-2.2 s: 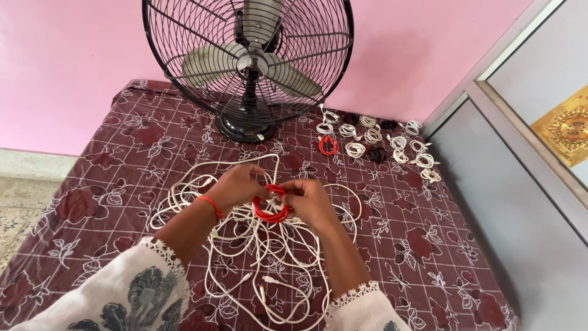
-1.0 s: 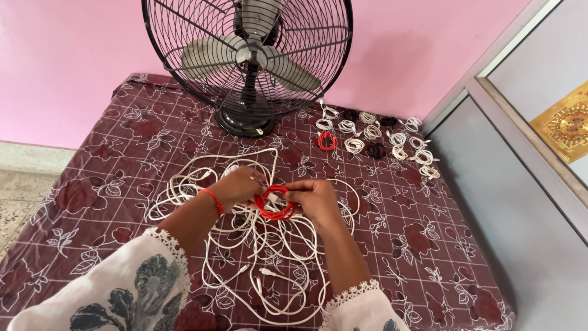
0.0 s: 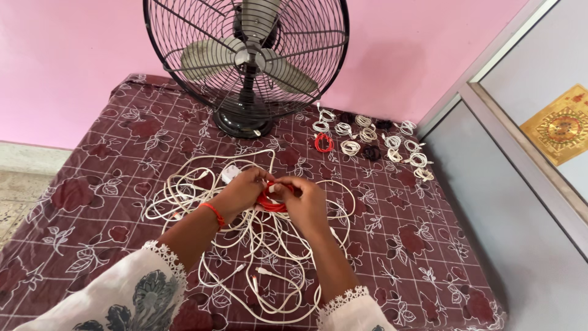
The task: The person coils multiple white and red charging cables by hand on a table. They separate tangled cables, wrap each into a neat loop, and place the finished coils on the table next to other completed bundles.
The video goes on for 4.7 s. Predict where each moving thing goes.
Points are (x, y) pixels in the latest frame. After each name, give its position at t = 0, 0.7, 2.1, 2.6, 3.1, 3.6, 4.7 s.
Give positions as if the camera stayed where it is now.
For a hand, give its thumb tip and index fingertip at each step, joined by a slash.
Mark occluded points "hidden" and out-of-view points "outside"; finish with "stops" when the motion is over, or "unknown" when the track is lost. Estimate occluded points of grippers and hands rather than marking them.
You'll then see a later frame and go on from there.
red coiled cable: (274, 196) (304, 197) (306, 168) (307, 170) (301, 171) (298, 166) (303, 146)
cream coiled cable: (424, 174) (424, 174) (424, 174) (354, 172) (352, 175) (345, 152) (345, 152)
left hand: (265, 182)/(273, 182) (281, 195)/(287, 192) (285, 175)/(284, 169) (286, 184)/(284, 176) (282, 183)/(281, 177) (281, 177)/(280, 172) (280, 164)/(276, 151)
right hand: (276, 187)/(276, 183) (298, 201)/(297, 207) (344, 175)/(344, 185) (353, 183)/(354, 188) (354, 184)/(355, 187) (319, 173)/(315, 174) (315, 160)/(317, 156)

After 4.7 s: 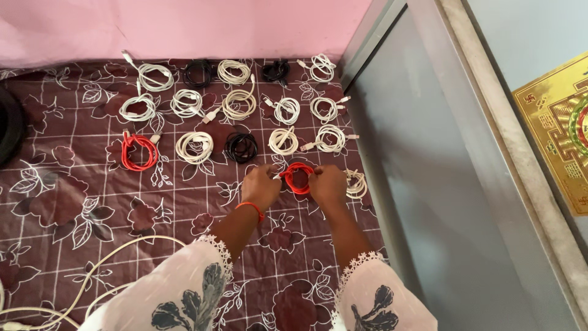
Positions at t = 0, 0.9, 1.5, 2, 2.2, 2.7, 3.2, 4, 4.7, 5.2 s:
red coiled cable: (300, 178) (294, 173) (399, 187) stops
left hand: (277, 180)/(273, 167) (271, 183)/(278, 167) (256, 203)/(259, 178) (238, 203)/(241, 183) (230, 203)/(234, 179) (218, 205)/(220, 180) (212, 208)/(216, 180) (194, 210)/(197, 185) (194, 211)/(203, 185) (199, 215)/(211, 188)
right hand: (313, 175)/(315, 171) (312, 176)/(312, 167) (287, 202)/(299, 174) (280, 205)/(292, 178) (277, 207)/(289, 179) (275, 207)/(287, 180) (269, 210)/(280, 180) (269, 213)/(278, 184) (251, 219)/(255, 188) (260, 250)/(250, 232)

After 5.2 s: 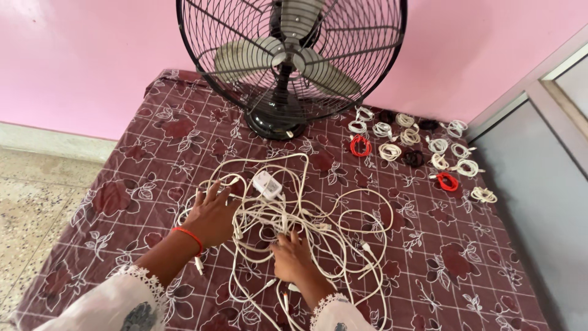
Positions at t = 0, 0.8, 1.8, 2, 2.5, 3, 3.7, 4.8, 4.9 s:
thick white charging cable: (287, 276) (265, 202) (308, 100) (312, 96) (317, 86) (388, 145) (308, 132) (330, 142) (331, 153)
left hand: (226, 226)/(239, 200) (243, 215)/(262, 187) (248, 109)/(231, 125) (241, 99)/(219, 115) (158, 57)/(153, 70) (293, 116)/(287, 100) (244, 160)/(241, 174) (225, 123)/(213, 140) (226, 118)/(221, 138)
right hand: (283, 266)/(274, 246) (278, 209)/(282, 213) (388, 99)/(389, 110) (389, 105)/(392, 114) (454, 115)/(452, 121) (404, 125)/(404, 129) (370, 136)/(369, 135) (419, 155)/(426, 154) (415, 152)/(415, 147)

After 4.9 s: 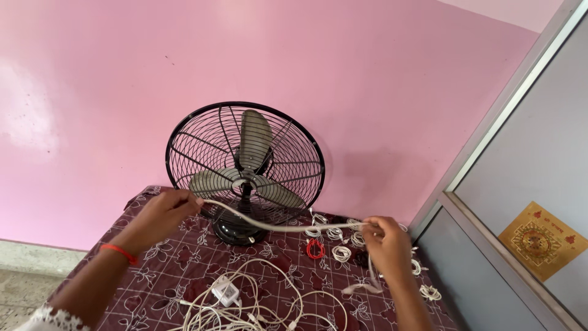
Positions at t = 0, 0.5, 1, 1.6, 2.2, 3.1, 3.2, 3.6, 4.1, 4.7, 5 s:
thick white charging cable: (289, 228) (268, 240) (265, 267) (245, 257) (250, 263) (240, 250) (238, 244) (240, 246) (223, 258) (230, 257) (238, 289)
left hand: (200, 203)/(196, 218) (247, 229)/(253, 239) (256, 265)/(254, 276) (218, 258)/(219, 278) (240, 279)/(242, 299) (217, 249)/(228, 266) (210, 243)/(220, 254) (231, 261)/(241, 270) (223, 243)/(245, 245) (233, 246)/(246, 245) (236, 282)/(238, 297)
right hand: (361, 224)/(363, 220) (282, 253)/(290, 232) (265, 270)/(263, 266) (261, 258)/(262, 252) (252, 263)/(257, 246) (234, 283)/(231, 287) (237, 285)/(232, 287) (232, 277)/(238, 250) (238, 275)/(235, 276) (222, 289)/(226, 282) (231, 301)/(240, 289)

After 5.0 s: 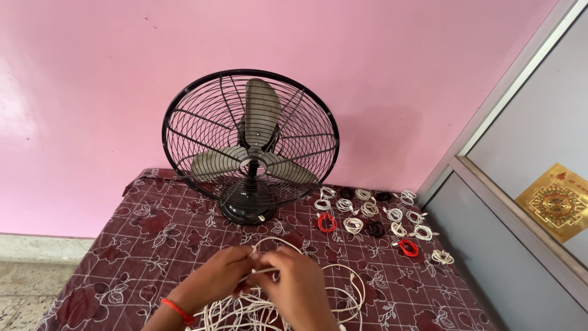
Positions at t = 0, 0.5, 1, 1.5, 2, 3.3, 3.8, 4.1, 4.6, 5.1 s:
thick white charging cable: (257, 267) (264, 256) (254, 246) (243, 240) (233, 246) (272, 243) (280, 214) (279, 224) (285, 217) (260, 246)
left hand: (254, 260)/(257, 274) (254, 246)/(256, 279) (250, 234)/(257, 246) (243, 221)/(261, 219) (235, 228)/(245, 224) (215, 234)/(227, 253) (185, 224)/(203, 232) (190, 224)/(206, 234) (201, 230)/(213, 240) (248, 251)/(251, 266)
right hand: (253, 279)/(260, 267) (272, 249)/(272, 240) (266, 243)/(259, 234) (257, 261)/(248, 261) (242, 281)/(244, 277) (318, 286)/(320, 290) (361, 217)/(360, 209) (338, 253)/(343, 238) (378, 220)/(376, 213) (256, 249)/(262, 229)

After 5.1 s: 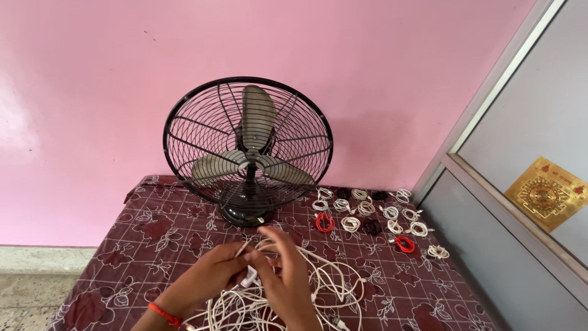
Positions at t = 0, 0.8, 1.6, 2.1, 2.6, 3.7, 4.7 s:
thick white charging cable: (260, 248) (253, 255) (250, 213) (249, 215) (232, 244) (261, 220) (257, 239)
left hand: (248, 253)/(252, 268) (250, 250)/(264, 261) (209, 237)/(224, 267) (235, 225)/(254, 241) (232, 212)/(248, 212) (253, 207)/(260, 246) (262, 235)/(277, 242)
right hand: (256, 250)/(261, 231) (262, 256)/(249, 248) (277, 216)/(278, 210) (262, 225)/(262, 224) (242, 263)/(243, 267) (261, 216)/(265, 209) (268, 235)/(262, 232)

